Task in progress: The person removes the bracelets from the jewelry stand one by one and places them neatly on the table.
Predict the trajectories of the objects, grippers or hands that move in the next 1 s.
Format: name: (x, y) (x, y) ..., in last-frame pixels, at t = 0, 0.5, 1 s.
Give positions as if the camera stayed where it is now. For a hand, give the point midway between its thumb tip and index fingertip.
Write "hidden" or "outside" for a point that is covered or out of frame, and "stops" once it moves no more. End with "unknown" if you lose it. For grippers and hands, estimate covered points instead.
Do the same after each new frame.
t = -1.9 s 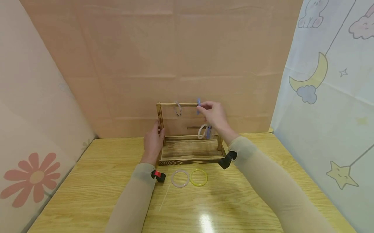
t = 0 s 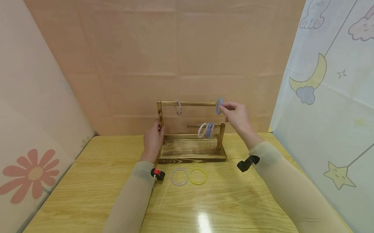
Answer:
blue bangle: (220, 106) (221, 110) (223, 115)
right hand: (223, 107) (228, 111) (231, 118)

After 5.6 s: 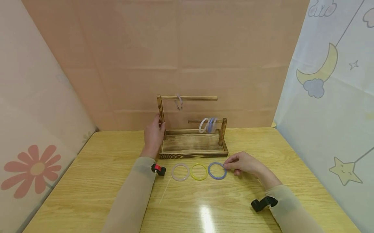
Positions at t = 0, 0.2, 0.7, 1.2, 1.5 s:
right hand: (228, 168) (227, 168) (226, 157) (219, 144) (215, 136)

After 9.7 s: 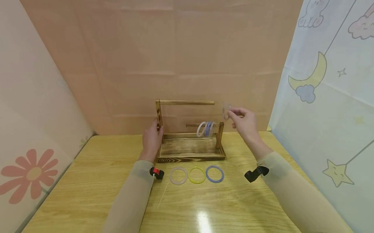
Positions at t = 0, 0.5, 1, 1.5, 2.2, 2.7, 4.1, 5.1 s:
mottled translucent mauve bangle: (227, 112) (228, 116) (228, 125) (228, 138) (231, 156) (233, 166) (234, 173) (232, 173)
right hand: (232, 112) (236, 117) (238, 125) (239, 138) (242, 155) (243, 165) (243, 173) (243, 165)

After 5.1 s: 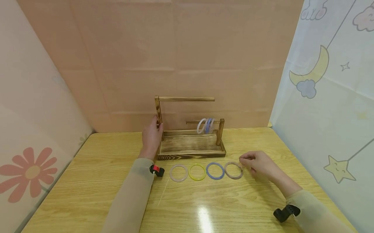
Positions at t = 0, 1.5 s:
right hand: (244, 162) (213, 141)

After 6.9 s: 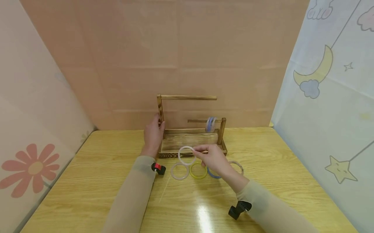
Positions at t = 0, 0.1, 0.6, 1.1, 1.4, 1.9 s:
white bangle: (187, 156) (186, 158) (184, 170) (182, 181) (181, 187) (180, 191)
right hand: (195, 153) (194, 155) (192, 166) (188, 176) (187, 181) (185, 186)

